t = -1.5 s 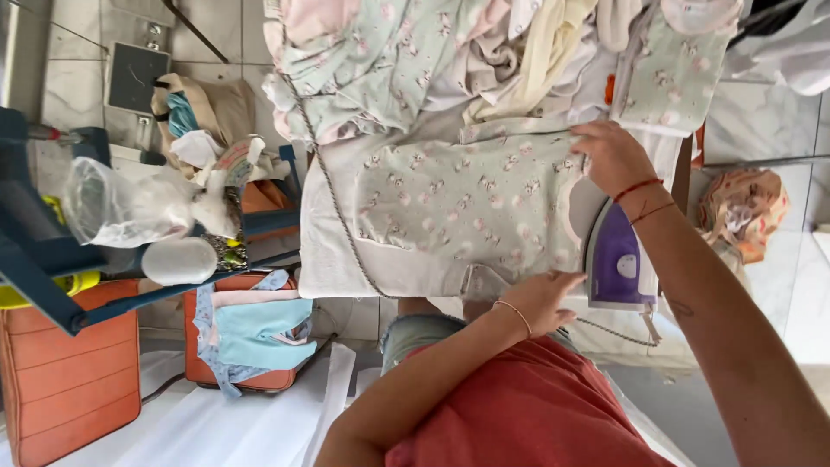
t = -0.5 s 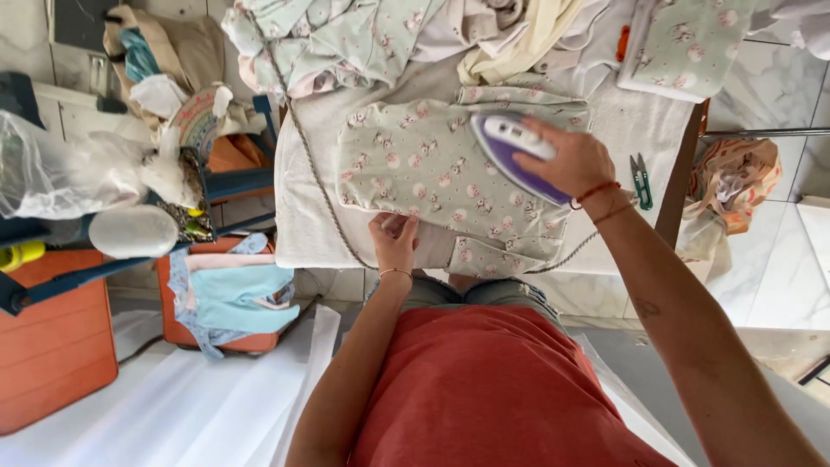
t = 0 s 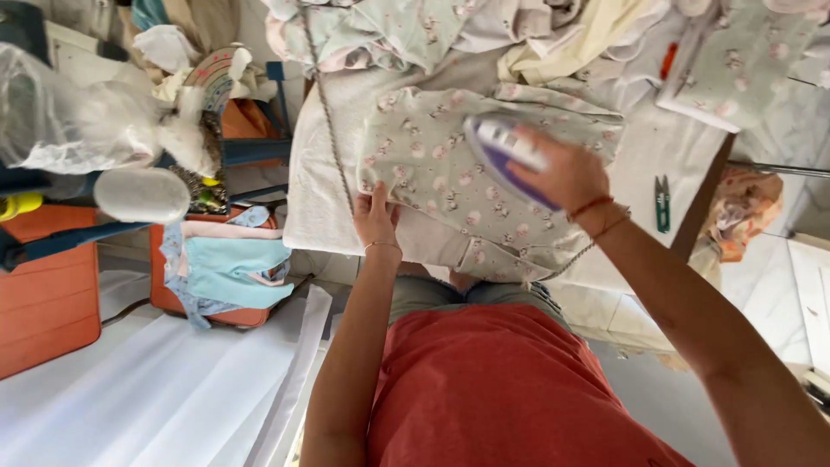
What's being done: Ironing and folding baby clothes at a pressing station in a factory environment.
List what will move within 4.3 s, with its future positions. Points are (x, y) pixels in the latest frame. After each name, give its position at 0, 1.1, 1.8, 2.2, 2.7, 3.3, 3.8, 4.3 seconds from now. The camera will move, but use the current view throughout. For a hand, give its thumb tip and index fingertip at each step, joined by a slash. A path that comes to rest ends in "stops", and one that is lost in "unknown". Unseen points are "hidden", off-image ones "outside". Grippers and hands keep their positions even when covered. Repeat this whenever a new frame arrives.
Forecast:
purple and white iron: (519, 161) (553, 171) (664, 247) stops
pale green printed baby onesie: (473, 179) (482, 168) (501, 173) (484, 183) (497, 164) (496, 165) (503, 161) (524, 155)
left hand: (381, 182)/(378, 187) (369, 184)/(371, 197) (425, 222)/(418, 222) (415, 243)/(398, 248) (427, 207)/(412, 195) (433, 196)/(416, 183) (527, 208)/(521, 193) (561, 197)/(554, 198)
right hand: (504, 163)/(513, 130) (533, 167)/(558, 135) (602, 259)/(626, 243) (550, 299)/(546, 287) (562, 223)/(576, 224) (572, 212)/(580, 210) (581, 250)/(609, 221) (558, 249)/(561, 240)

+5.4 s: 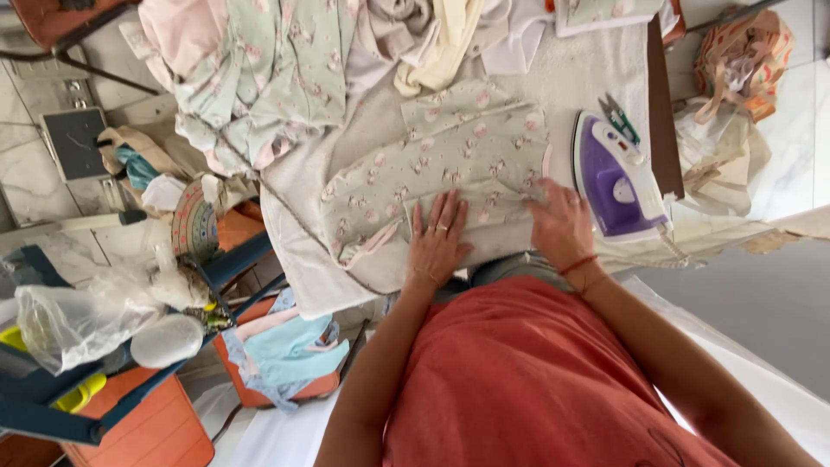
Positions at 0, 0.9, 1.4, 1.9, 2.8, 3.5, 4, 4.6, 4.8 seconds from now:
pale green printed baby onesie: (441, 169) (440, 175) (443, 176) (445, 192) (437, 198) (439, 201) (437, 199) stops
left hand: (471, 244)/(465, 200) (385, 154)/(363, 147) (373, 156)/(365, 144) (381, 201)/(384, 198) (503, 218)/(501, 155) (426, 199)/(426, 218) (411, 206)/(396, 196) (405, 213)/(396, 211) (415, 205)/(416, 197)
right hand: (540, 208)/(530, 206) (494, 73)/(485, 72) (557, 97)/(560, 86) (546, 190)/(536, 176) (522, 188)/(521, 178) (508, 179)/(510, 166) (504, 167)/(513, 160) (494, 166)/(504, 154) (475, 166)/(478, 145)

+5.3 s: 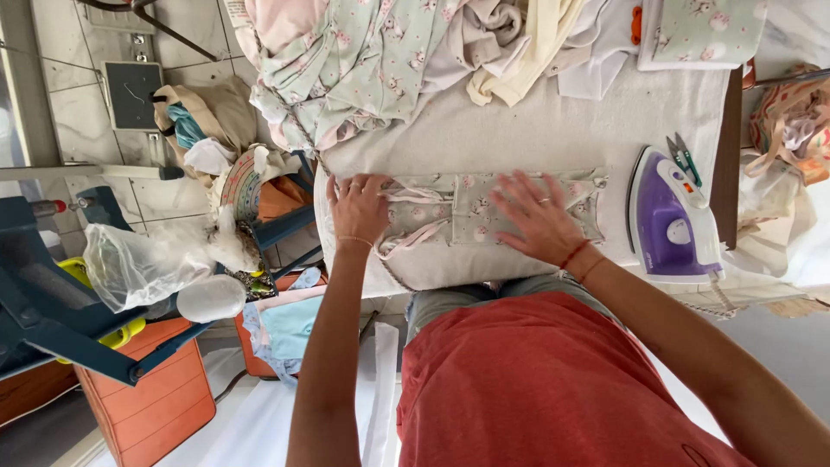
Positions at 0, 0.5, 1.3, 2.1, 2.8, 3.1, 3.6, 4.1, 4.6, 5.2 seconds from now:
pale green printed baby onesie: (476, 210) (486, 207) (488, 205) (486, 205) (501, 206) (502, 205) (492, 203) (510, 197) (552, 206) (541, 208)
left hand: (384, 200)/(386, 180) (396, 190)/(383, 179) (385, 191)/(374, 183) (408, 197)/(380, 186) (453, 207)/(441, 199) (399, 207)/(378, 191) (393, 219)/(361, 206) (442, 220)/(424, 209) (537, 218)/(544, 193) (534, 238)/(515, 182)
right hand: (489, 233)/(486, 191) (454, 221)/(436, 204) (456, 216)/(446, 195) (490, 205)/(488, 176) (558, 170)/(572, 154) (456, 241)/(439, 212) (409, 231)/(416, 230) (446, 228)/(433, 203) (584, 220)/(587, 212) (563, 199)/(570, 168)

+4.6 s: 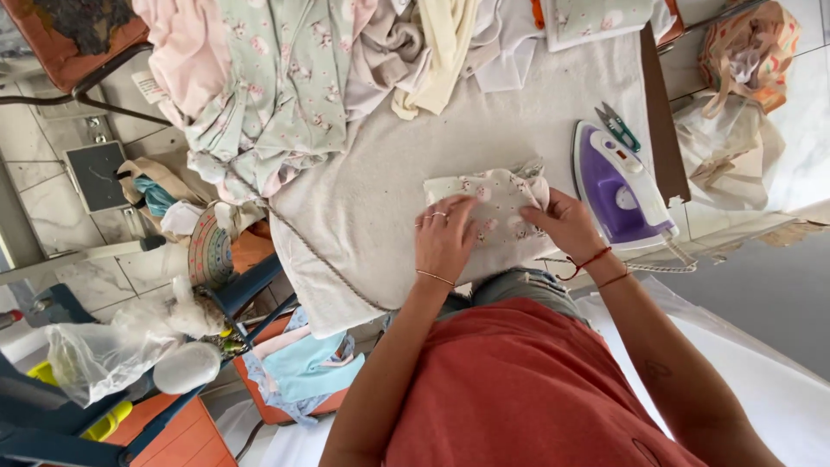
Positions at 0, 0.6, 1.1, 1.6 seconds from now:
pale green printed baby onesie: (490, 208) (480, 212) (503, 197) outside
left hand: (476, 223)/(476, 198) (483, 240)/(449, 193) (494, 227)/(463, 218) (512, 245)/(511, 222)
right hand: (526, 213)/(529, 204) (498, 199)/(498, 168) (515, 216)/(518, 202) outside

